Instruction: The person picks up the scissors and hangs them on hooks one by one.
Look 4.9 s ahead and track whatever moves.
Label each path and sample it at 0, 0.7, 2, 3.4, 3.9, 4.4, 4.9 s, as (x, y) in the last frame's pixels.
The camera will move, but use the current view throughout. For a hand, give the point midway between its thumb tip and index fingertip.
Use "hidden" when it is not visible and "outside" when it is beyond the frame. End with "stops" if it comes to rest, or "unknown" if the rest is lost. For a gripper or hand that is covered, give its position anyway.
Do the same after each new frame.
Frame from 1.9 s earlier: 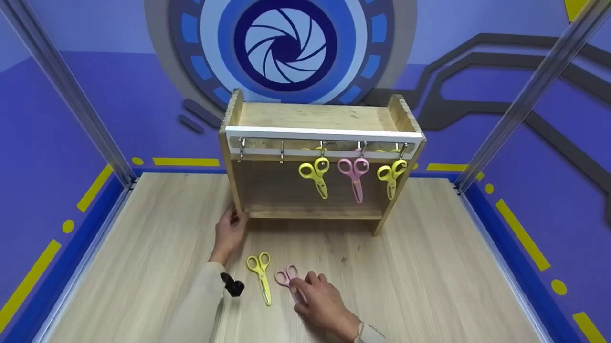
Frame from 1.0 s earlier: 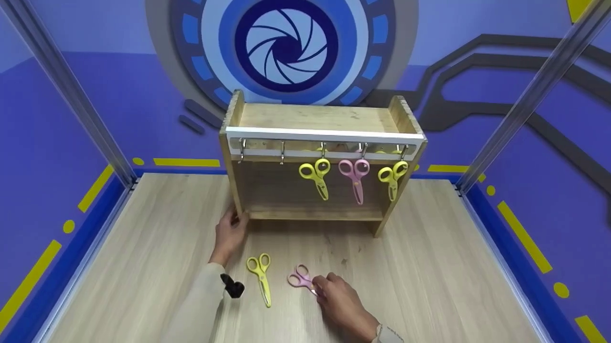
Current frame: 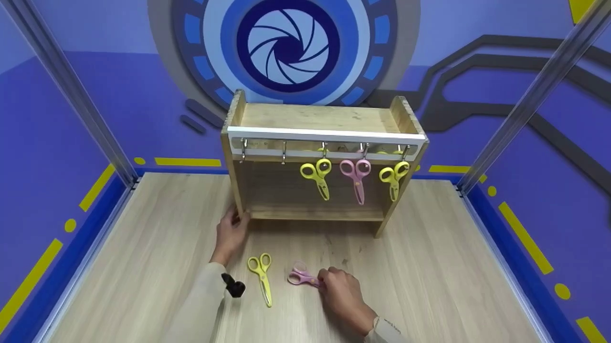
pink scissors: (304, 278) (303, 279) (288, 193) (282, 177) stops
right hand: (323, 286) (323, 286) (304, 212) (291, 202) stops

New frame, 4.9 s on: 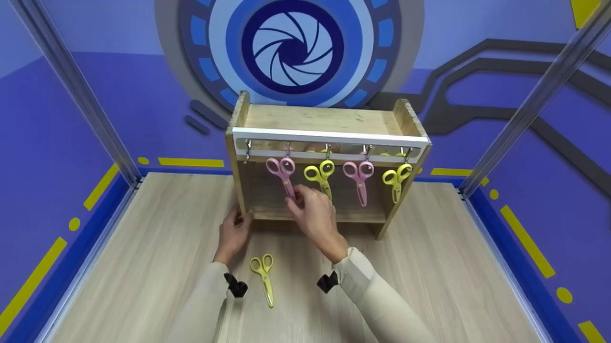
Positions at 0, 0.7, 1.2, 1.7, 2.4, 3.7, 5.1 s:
yellow scissors: (265, 275) (265, 275) (265, 275) (265, 275) (265, 272) (292, 278) (288, 260)
right hand: (292, 200) (297, 204) (294, 240) (271, 272) (265, 290) (308, 290) (308, 268)

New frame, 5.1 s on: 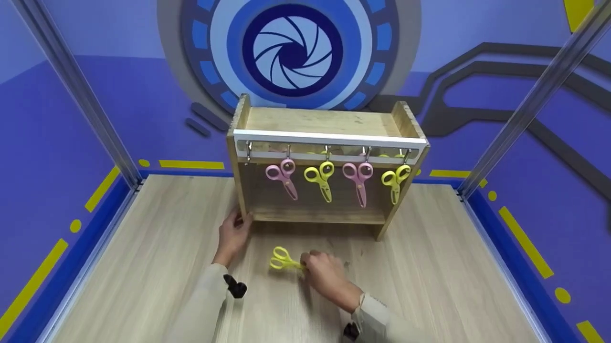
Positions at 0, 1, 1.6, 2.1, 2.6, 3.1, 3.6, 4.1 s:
yellow scissors: (288, 261) (249, 185) (250, 181) stops
right hand: (308, 269) (266, 205) (263, 201) (261, 201) (258, 202) (259, 200) (260, 198) (269, 215)

